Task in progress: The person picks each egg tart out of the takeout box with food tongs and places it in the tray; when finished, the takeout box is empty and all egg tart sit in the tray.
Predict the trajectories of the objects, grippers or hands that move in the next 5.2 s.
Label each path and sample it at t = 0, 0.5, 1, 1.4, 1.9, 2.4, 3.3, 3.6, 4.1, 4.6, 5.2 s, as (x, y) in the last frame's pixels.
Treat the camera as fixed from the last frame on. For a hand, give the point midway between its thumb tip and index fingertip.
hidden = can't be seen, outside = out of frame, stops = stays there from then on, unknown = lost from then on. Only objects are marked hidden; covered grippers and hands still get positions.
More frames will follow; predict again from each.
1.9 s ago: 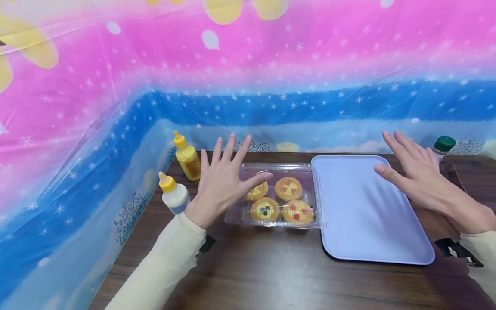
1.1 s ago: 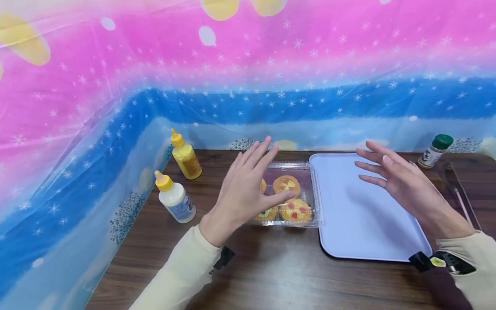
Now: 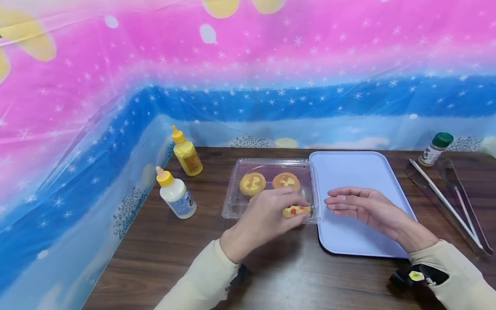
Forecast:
left hand: (301, 208) (304, 218) (303, 218) (302, 219) (300, 219) (301, 217) (301, 215) (301, 215) (301, 212) (302, 209) (294, 200)
right hand: (325, 195) (318, 209) (316, 216) (313, 219) (314, 219) (315, 219) (316, 221) (316, 221) (315, 221) (312, 211) (308, 201)

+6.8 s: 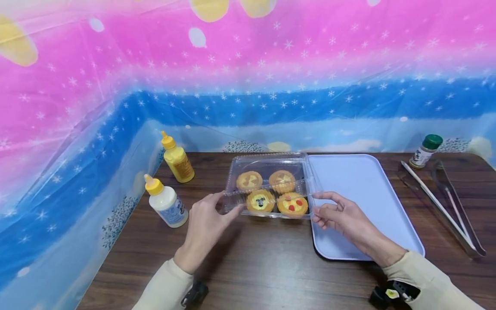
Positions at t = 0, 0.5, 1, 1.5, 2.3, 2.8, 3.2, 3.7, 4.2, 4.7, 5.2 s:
clear plastic takeout box: (270, 186) (271, 186) (271, 186) (271, 186) (268, 185) (268, 187) (269, 190) (268, 198) (269, 205) stops
left hand: (232, 199) (227, 200) (226, 198) (221, 180) (217, 138) (223, 126) (224, 132) (227, 149) (229, 159) (227, 162) (224, 169)
right hand: (306, 199) (306, 199) (306, 198) (308, 194) (308, 208) (309, 219) (310, 223) (310, 229) (309, 228) stops

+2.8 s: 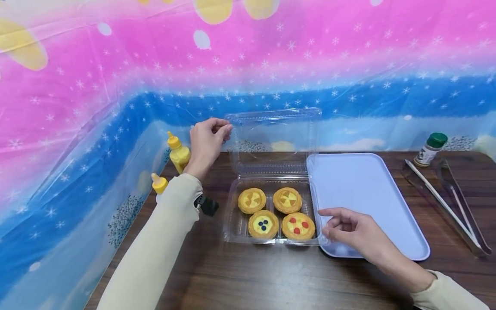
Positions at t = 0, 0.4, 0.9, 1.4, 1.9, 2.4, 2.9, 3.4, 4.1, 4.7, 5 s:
clear plastic takeout box: (272, 186) (273, 189) (272, 197) (273, 204) stops
left hand: (227, 126) (228, 132) (231, 149) (233, 158) (231, 161) (228, 169) (228, 185) stops
right hand: (313, 217) (313, 222) (314, 227) (313, 227) (311, 224) (310, 224) (310, 223) (309, 223) (311, 221) (353, 192) (383, 176)

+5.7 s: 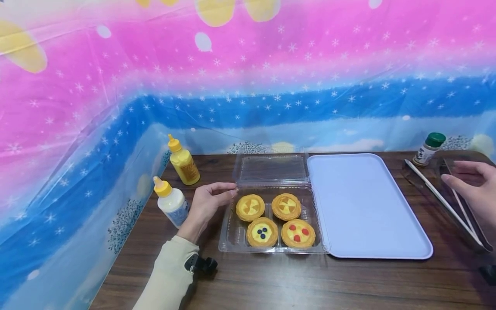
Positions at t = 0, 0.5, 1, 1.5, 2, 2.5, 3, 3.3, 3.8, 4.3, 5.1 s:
metal food tongs: (447, 201) (447, 201) (451, 196) (449, 194) (457, 183) (436, 172) (397, 170) (369, 170) (328, 183) (295, 194) (279, 206)
right hand: (434, 166) (445, 182) (440, 190) (443, 193) (444, 186) (437, 175) (401, 171) (372, 175) (330, 184) (299, 195) (281, 205)

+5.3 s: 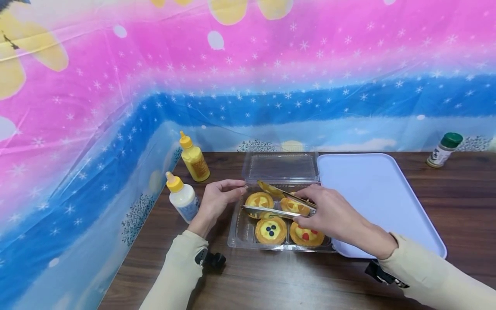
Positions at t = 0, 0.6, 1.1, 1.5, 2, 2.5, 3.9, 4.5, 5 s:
metal food tongs: (288, 206) (284, 206) (285, 207) (285, 207) (285, 205) (289, 206) (284, 208) (290, 205) (308, 186)
egg tart with yellow fruit pieces: (259, 205) (259, 205) (259, 205) (259, 205) (259, 205) (262, 205) (259, 205) (263, 200) (278, 178)
right hand: (288, 205) (285, 207) (284, 209) (284, 210) (286, 208) (289, 209) (285, 215) (290, 212) (309, 196)

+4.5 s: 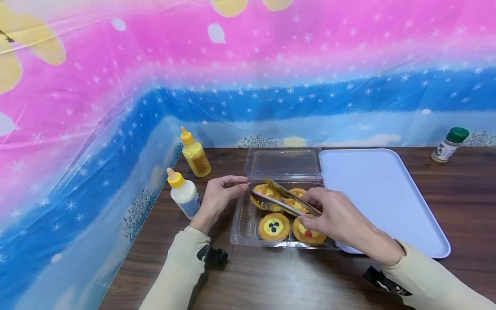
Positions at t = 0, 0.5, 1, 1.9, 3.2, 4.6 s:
metal food tongs: (292, 201) (310, 183) (345, 160) (364, 156) (364, 165) (339, 176)
egg tart with yellow fruit pieces: (265, 196) (280, 174) (313, 146) (338, 141) (338, 156) (339, 157)
right hand: (292, 209) (312, 193) (342, 170) (360, 162) (358, 171) (339, 180)

